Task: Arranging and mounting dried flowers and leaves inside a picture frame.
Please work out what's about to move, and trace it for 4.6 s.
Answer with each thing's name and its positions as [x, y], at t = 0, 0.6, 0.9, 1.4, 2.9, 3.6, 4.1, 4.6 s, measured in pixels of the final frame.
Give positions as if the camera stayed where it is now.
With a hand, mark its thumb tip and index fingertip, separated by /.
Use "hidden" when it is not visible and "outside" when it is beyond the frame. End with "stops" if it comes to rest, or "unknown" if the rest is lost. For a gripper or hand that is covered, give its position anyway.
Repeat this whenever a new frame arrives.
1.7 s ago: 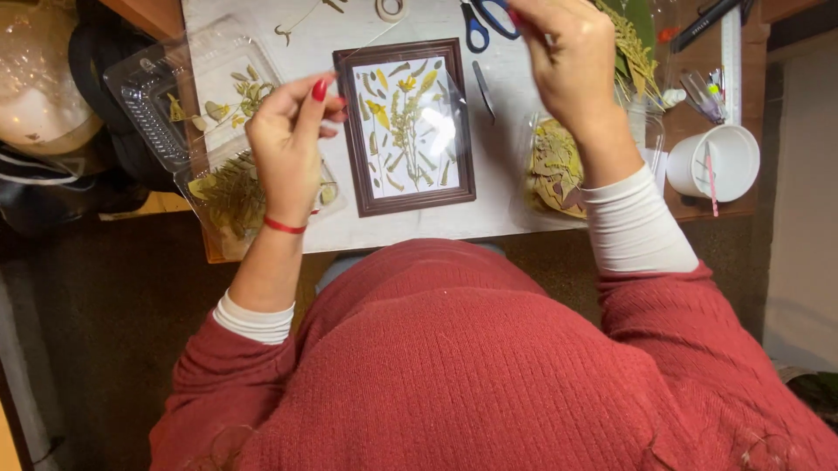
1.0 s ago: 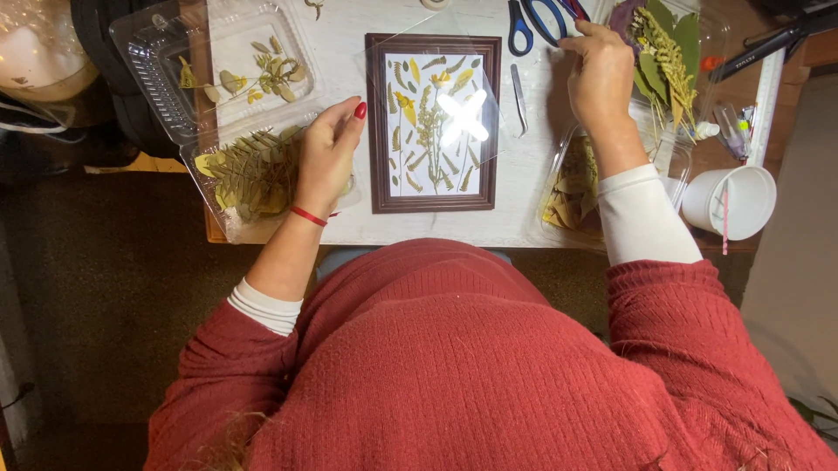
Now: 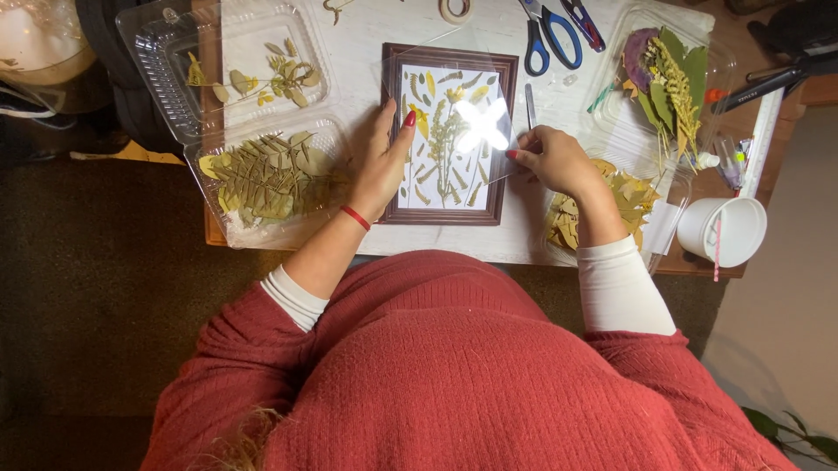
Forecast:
clear glass pane: [448, 124] [469, 116] [507, 65] [476, 59] hidden [409, 1] [405, 13] [409, 12]
left hand: [408, 125]/[394, 100] [384, 115]/[377, 97] [382, 133]/[372, 113] [396, 23]/[411, 9] unknown
right hand: [515, 152]/[521, 151] [546, 132]/[534, 139] [547, 113]/[536, 118] [515, 100]/[501, 105] [492, 220]/[506, 211] [485, 217]/[500, 206] [480, 216]/[499, 203] [486, 219]/[506, 203]

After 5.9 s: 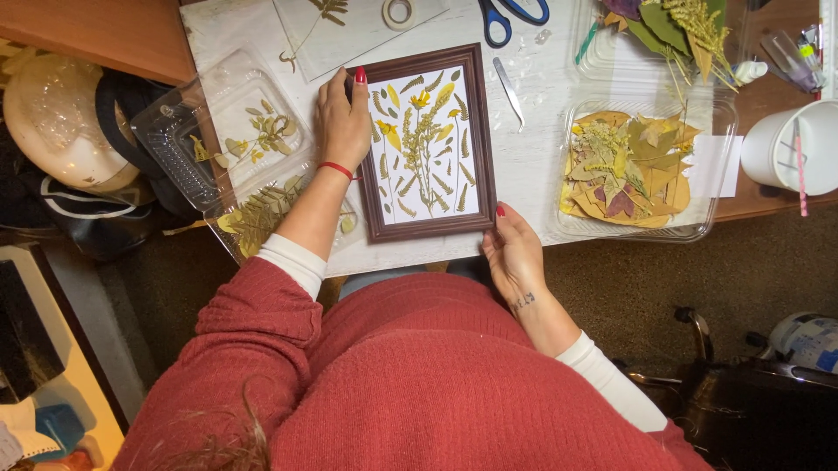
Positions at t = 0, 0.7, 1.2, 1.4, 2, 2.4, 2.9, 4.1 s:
dark wooden picture frame: [422, 141] [418, 129] [400, 156] [384, 174] [288, 193] [309, 203] [311, 167] [371, 127]
white backing card with pressed flowers: [423, 144] [419, 132] [400, 161] [383, 179] [299, 196] [325, 215] hidden [370, 132]
left hand: [360, 79]/[341, 68] [333, 102]/[357, 95] [284, 154]/[306, 138] [267, 157]/[289, 144] [262, 125]/[302, 117] [295, 115]/[327, 98] [265, 103]/[293, 98] [240, 135]/[265, 109]
right hand: [501, 214]/[493, 206] [508, 227]/[505, 204] [508, 187]/[481, 183] [500, 182]/[462, 172] [399, 271]/[391, 249] [363, 214]/[368, 163] [361, 284]/[368, 206] [472, 168]/[454, 150]

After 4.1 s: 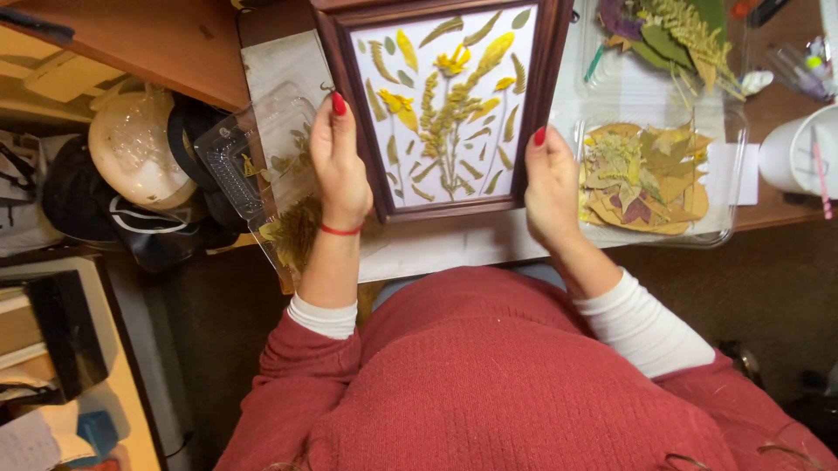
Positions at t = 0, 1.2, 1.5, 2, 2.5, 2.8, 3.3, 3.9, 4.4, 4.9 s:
dark wooden picture frame: [445, 105] [409, 168] [422, 101] [426, 95] [428, 89] [430, 86] [426, 79] [467, 65] [439, 72] [440, 94]
white backing card with pressed flowers: [445, 107] [407, 165] [423, 106] [431, 100] [432, 93] [433, 88] [430, 81] [463, 80] [443, 86] [444, 100]
left hand: [341, 108]/[359, 92] [371, 120]/[397, 84] [347, 87]/[361, 63] [354, 84]/[364, 88] [355, 82]/[366, 89] [357, 78]/[366, 88] [351, 70]/[361, 80] [362, 95]/[336, 90] [347, 109]/[299, 105] [358, 108]/[344, 96]
right hand: [529, 138]/[510, 129] [431, 295]/[450, 244] [521, 132]/[523, 115] [486, 81]/[513, 28] [495, 39]/[522, 8] [497, 33]/outside [510, 22]/outside [461, 118]/[451, 120] [462, 114]/[454, 115] [461, 144]/[455, 145]

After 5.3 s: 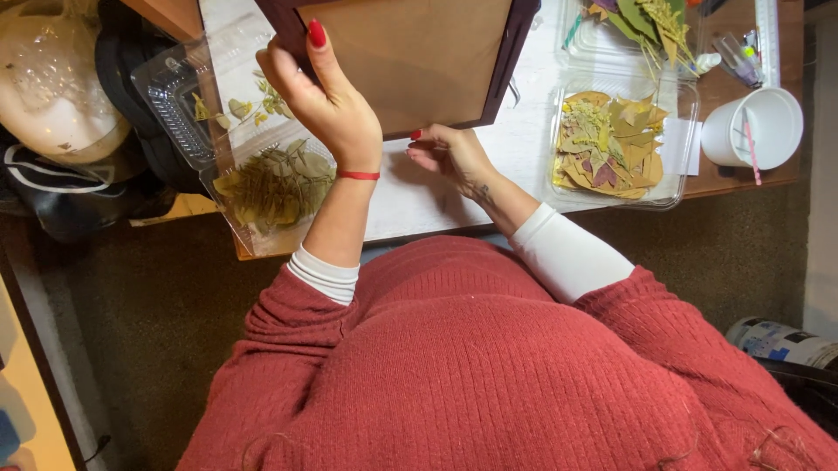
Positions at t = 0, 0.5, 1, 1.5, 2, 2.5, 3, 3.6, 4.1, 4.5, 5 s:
dark wooden picture frame: [406, 52] [384, 43] [454, 89] [458, 112] [445, 102] [447, 113] [438, 104] [355, 97] [259, 134] [272, 129] [290, 133]
white backing card with pressed flowers: [406, 55] [383, 47] [445, 92] [458, 112] [449, 103] [450, 118] [442, 122] [453, 136] [452, 126] [460, 139] [463, 138]
left hand: [315, 37]/[307, 35] [290, 29]/[291, 26] [389, 92]/[373, 82] [451, 163]/[437, 168] [438, 188]/[426, 184] [308, 43]/[311, 28] [306, 49]/[314, 51] [193, 61]/[214, 53] [126, 119]/[157, 103] [138, 119]/[166, 110] [155, 120]/[182, 113]
right hand: [426, 131]/[418, 136] [479, 125]/[507, 85] [529, 76]/[469, 52] [533, 78]/[478, 54] [561, 83]/[511, 66] [553, 113]/[506, 98] [511, 99]/[469, 83] [495, 96]/[461, 80] [497, 103]/[474, 73] [517, 110]/[497, 90] [520, 91]/[503, 87]

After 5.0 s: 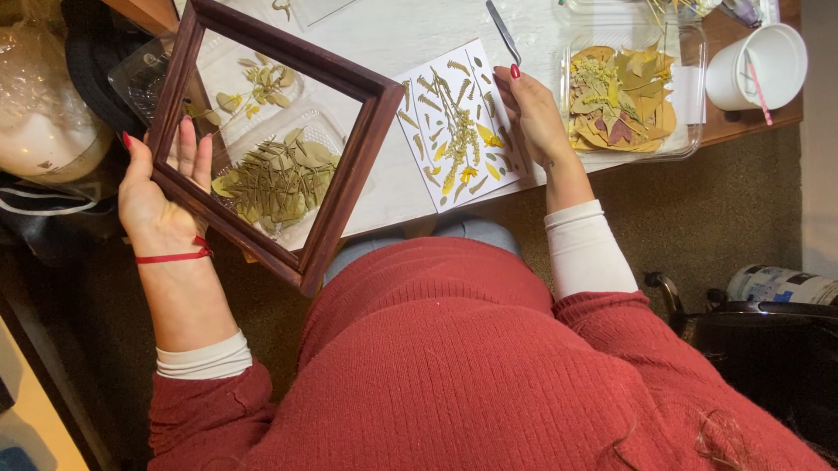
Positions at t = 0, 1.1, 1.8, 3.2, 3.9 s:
dark wooden picture frame: [272, 137] [389, 83] [239, 179] [255, 129] [293, 105]
clear glass pane: [327, 9] [327, 9] [327, 9] [394, 31] [323, 109]
white backing card with pressed flowers: [456, 126] [424, 152] stops
left hand: [125, 139]/[154, 128] [242, 163]/[310, 128] [226, 267]/[250, 254] [232, 214]/[247, 201] [286, 176]/[268, 163]
right hand: [514, 75]/[495, 70] [484, 56]/[475, 51] outside [557, 5]/[541, 1] [507, 103]/[490, 95]

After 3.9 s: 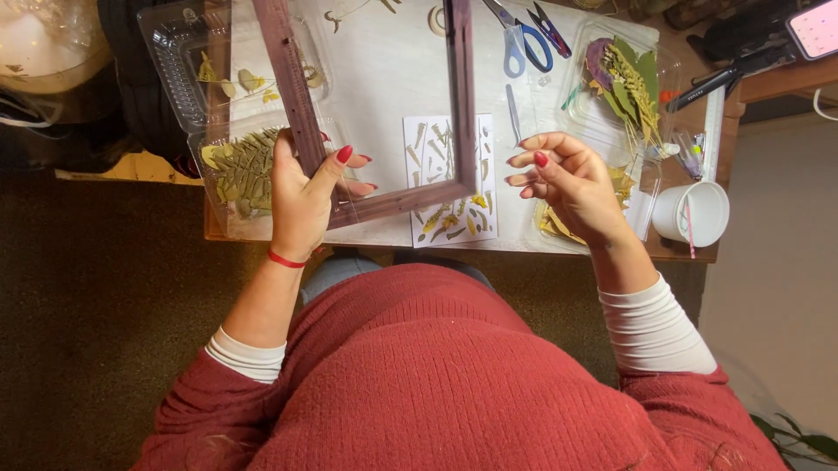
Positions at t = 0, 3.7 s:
dark wooden picture frame: [373, 92] [453, 185]
clear glass pane: [439, 98] [453, 186]
left hand: [343, 148]/[325, 133] [370, 184]/[392, 159]

